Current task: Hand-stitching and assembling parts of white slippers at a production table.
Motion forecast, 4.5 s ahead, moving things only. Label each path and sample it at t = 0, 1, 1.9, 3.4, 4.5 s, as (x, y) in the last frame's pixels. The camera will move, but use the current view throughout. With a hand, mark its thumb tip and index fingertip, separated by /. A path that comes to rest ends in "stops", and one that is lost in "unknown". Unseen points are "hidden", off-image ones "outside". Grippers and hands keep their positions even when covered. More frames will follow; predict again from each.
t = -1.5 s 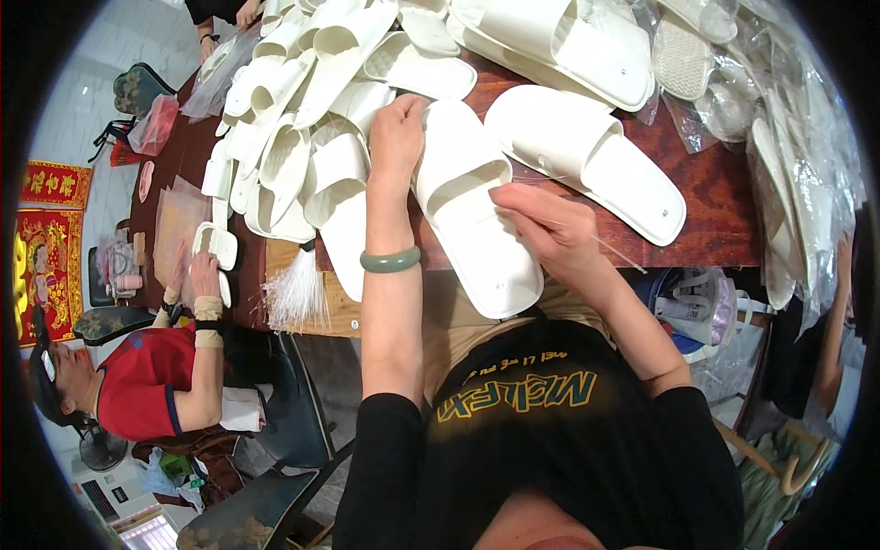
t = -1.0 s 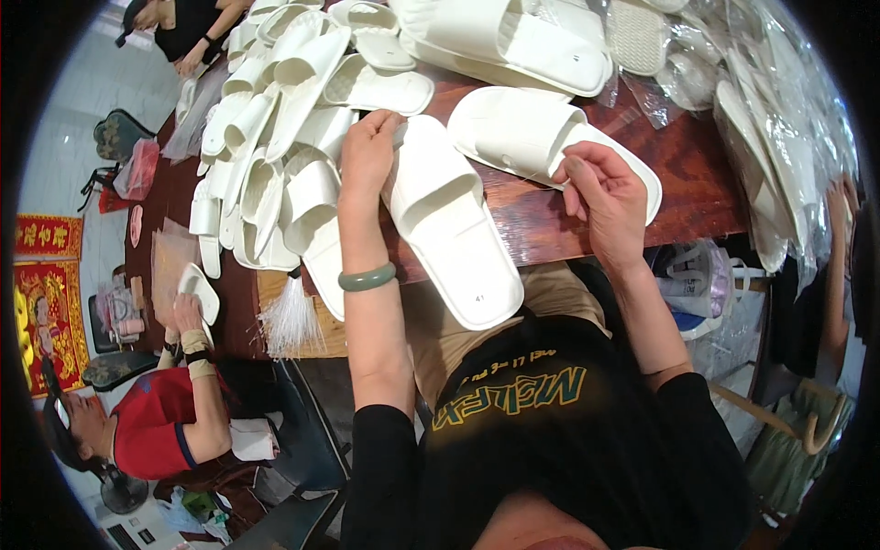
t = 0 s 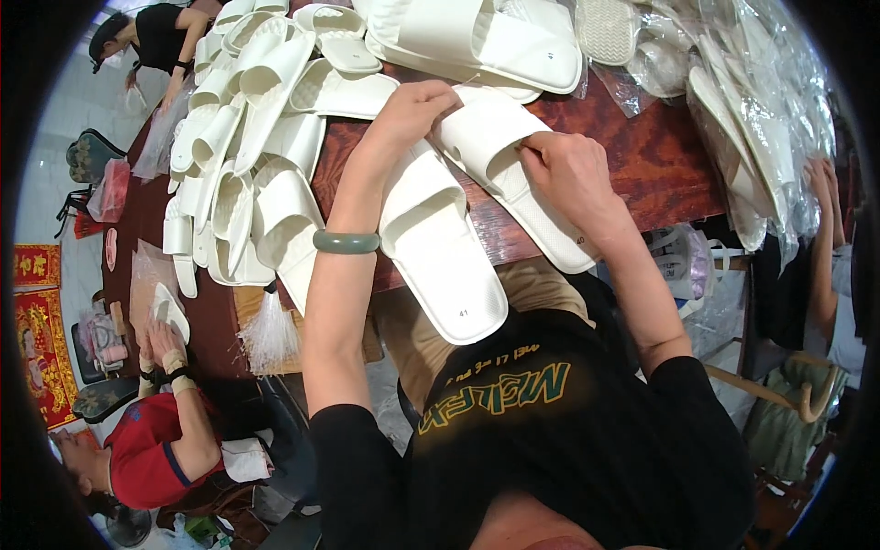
white slipper, size 40: (516, 172) (503, 165) (492, 177) stops
thin plastic loop tie: (461, 85) (421, 111) (390, 94) (404, 87) (405, 93)
left hand: (457, 100)/(461, 112) (409, 87)/(418, 87) (357, 87)/(376, 79) (396, 92)/(414, 90) (398, 99)/(414, 106)
right hand: (527, 153)/(532, 150) (510, 155)/(519, 155) (414, 99)/(407, 99) (422, 93)/(418, 91) (422, 96)/(417, 95)

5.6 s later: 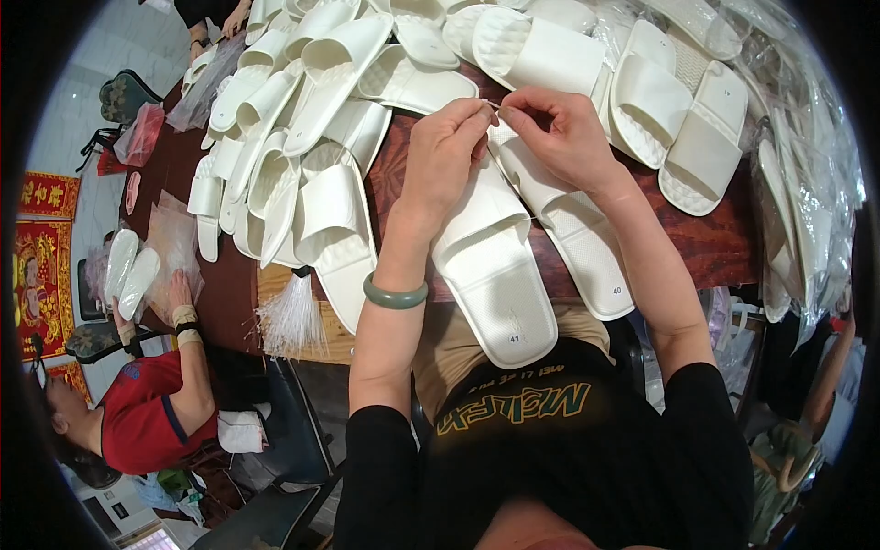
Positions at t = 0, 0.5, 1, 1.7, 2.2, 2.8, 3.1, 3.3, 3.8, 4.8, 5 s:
white slipper, size 41: (492, 258) (492, 258) (492, 258) (478, 243) (453, 247) (199, 119) (209, 128) hidden hidden hidden hidden
white slipper, size 40: (567, 217) (567, 217) (567, 217) (567, 217) (548, 262) (233, 108) (243, 105) (228, 136) (228, 136) hidden hidden
white slipper, size 41: (557, 60) (557, 60) (557, 60) (557, 60) (557, 60) (557, 60) (557, 60) (557, 60) (557, 60) (572, 272) (478, 232)
white slipper, size 41: hidden hidden hidden hidden hidden hidden hidden hidden hidden (580, 197) (549, 193)
left hand: (486, 113)/(497, 126) (485, 112)/(497, 125) (450, 88)/(468, 92) (564, 243)/(512, 240) (523, 243)/(497, 258) (191, 104)/(195, 120) (225, 108)/(223, 123) (192, 115)/(185, 137) (311, 491)/(291, 444) (350, 316)/(334, 299) (422, 324)/(380, 290)
right hand: (510, 112)/(510, 107) (513, 109)/(506, 104) (516, 85)/(514, 73) (556, 57)/(537, 62) (605, 47)/(587, 48) (478, 164)/(477, 157) (463, 165)/(470, 163) (457, 162)/(466, 159) (578, 114)/(582, 108) (622, 232)/(599, 221) (539, 198)/(516, 196)

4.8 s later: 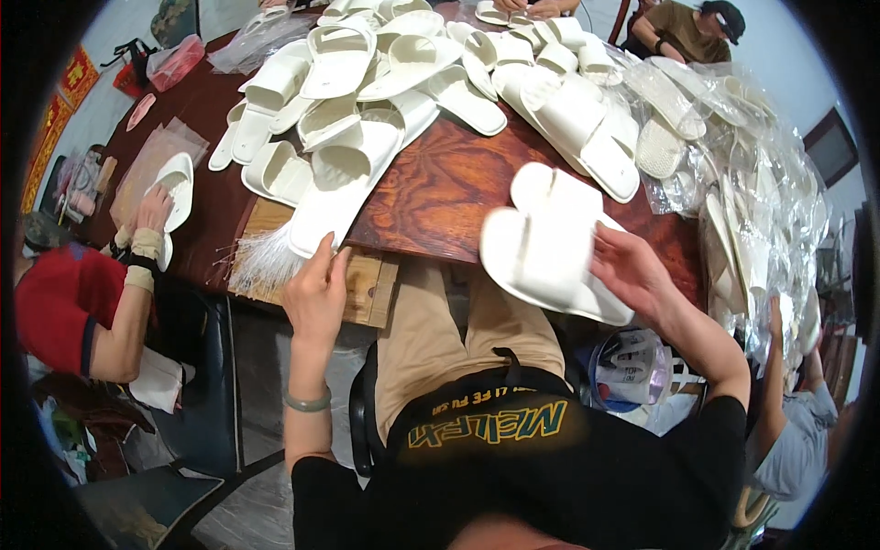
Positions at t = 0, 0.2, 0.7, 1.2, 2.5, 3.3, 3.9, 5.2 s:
white slipper, size 41: (553, 264) (483, 215) (467, 209) stops
white slipper, size 41: (567, 206) (546, 194) (538, 205) stops
thin plastic loop tie: hidden hidden (510, 252) (488, 283) (487, 226) hidden hidden hidden
left hand: (347, 256)/(340, 233) (422, 272)/(393, 231) (474, 251)/(444, 184) (481, 322)/(484, 295) (474, 199)/(491, 203) (473, 191)/(486, 192) (478, 193)/(492, 192) (432, 127)/(426, 132)
right hand: (601, 222)/(582, 220) (547, 182)/(525, 185) (545, 260)/(537, 245) (486, 243)/(487, 249) (500, 261)/(491, 246) (498, 246)/(485, 229) (503, 236)/(493, 219) (497, 245)/(492, 233)

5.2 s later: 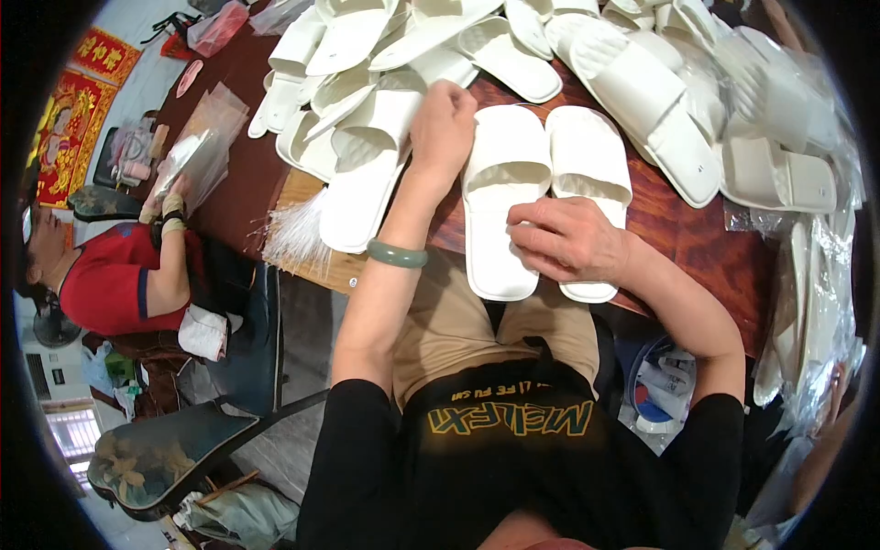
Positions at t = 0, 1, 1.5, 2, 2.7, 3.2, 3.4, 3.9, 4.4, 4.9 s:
thin plastic loop tie: hidden (574, 101) (574, 99) (564, 89) (550, 98) (541, 92) (547, 92) (544, 96) (539, 102) (548, 94)
left hand: (468, 93)/(464, 97) (573, 107)/(563, 114) (572, 105)/(561, 112) (561, 95)/(562, 103) (541, 68)/(547, 73) (527, 65)/(533, 68) (532, 67)/(539, 68) (536, 66)/(539, 73) (535, 70)/(538, 81) (543, 80)/(550, 93)
right hand: (528, 245)/(522, 233) (643, 258)/(638, 252) (605, 290)/(602, 293) (602, 211)/(606, 215) (582, 120)/(589, 120) (566, 91)/(557, 92) (569, 90)/(560, 90) (567, 94)/(559, 96) stops

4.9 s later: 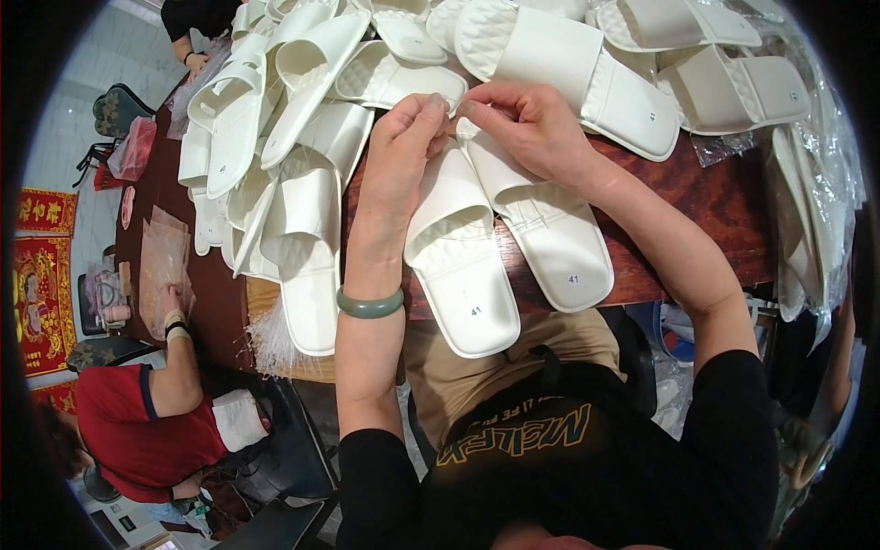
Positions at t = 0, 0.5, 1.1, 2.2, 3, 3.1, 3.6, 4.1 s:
thin plastic loop tie: (452, 110) (457, 110) (476, 89) (489, 86) (491, 85) (486, 85) (484, 100) (478, 97)
left hand: (439, 98)/(455, 107) (446, 98)/(461, 111) (462, 95)/(464, 89) (468, 91)/(468, 90) (470, 95)/(470, 89) stops
right hand: (470, 110)/(462, 111) (474, 109)/(470, 110) (492, 90)/(485, 93) (511, 87)/(504, 81) (512, 86)/(504, 83) (503, 88)/(496, 84) (496, 97)/(491, 92) (489, 104)/(484, 100)

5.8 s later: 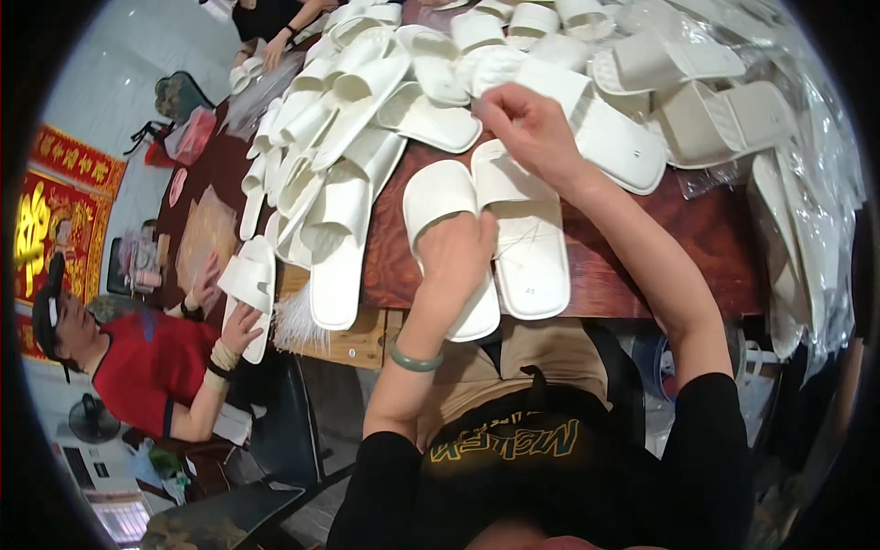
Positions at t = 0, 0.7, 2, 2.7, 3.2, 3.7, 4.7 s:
white slipper, size 41: (448, 247) (308, 186) hidden hidden hidden hidden hidden
white slipper, size 41: (523, 227) (400, 195) hidden hidden hidden hidden hidden
white slipper, size 41: (577, 117) (582, 112) (500, 177) (491, 177) (483, 190) (503, 199) (474, 222)
white slipper, size 41: hidden hidden (543, 98) (542, 99) (545, 118) (561, 168) (558, 214)
left hand: (492, 213)/(472, 239) (319, 193)/(317, 221) (451, 183)/(423, 147) (442, 178)/(414, 141) (437, 195)/(410, 154) (455, 204)/(424, 158) (424, 209)/(416, 166)
right hand: (478, 108)/(478, 110) (585, 67)/(575, 61) (528, 113)/(533, 107) (530, 129)/(540, 94) (556, 185)/(568, 147) (583, 237)/(604, 186) (489, 180)/(496, 172)

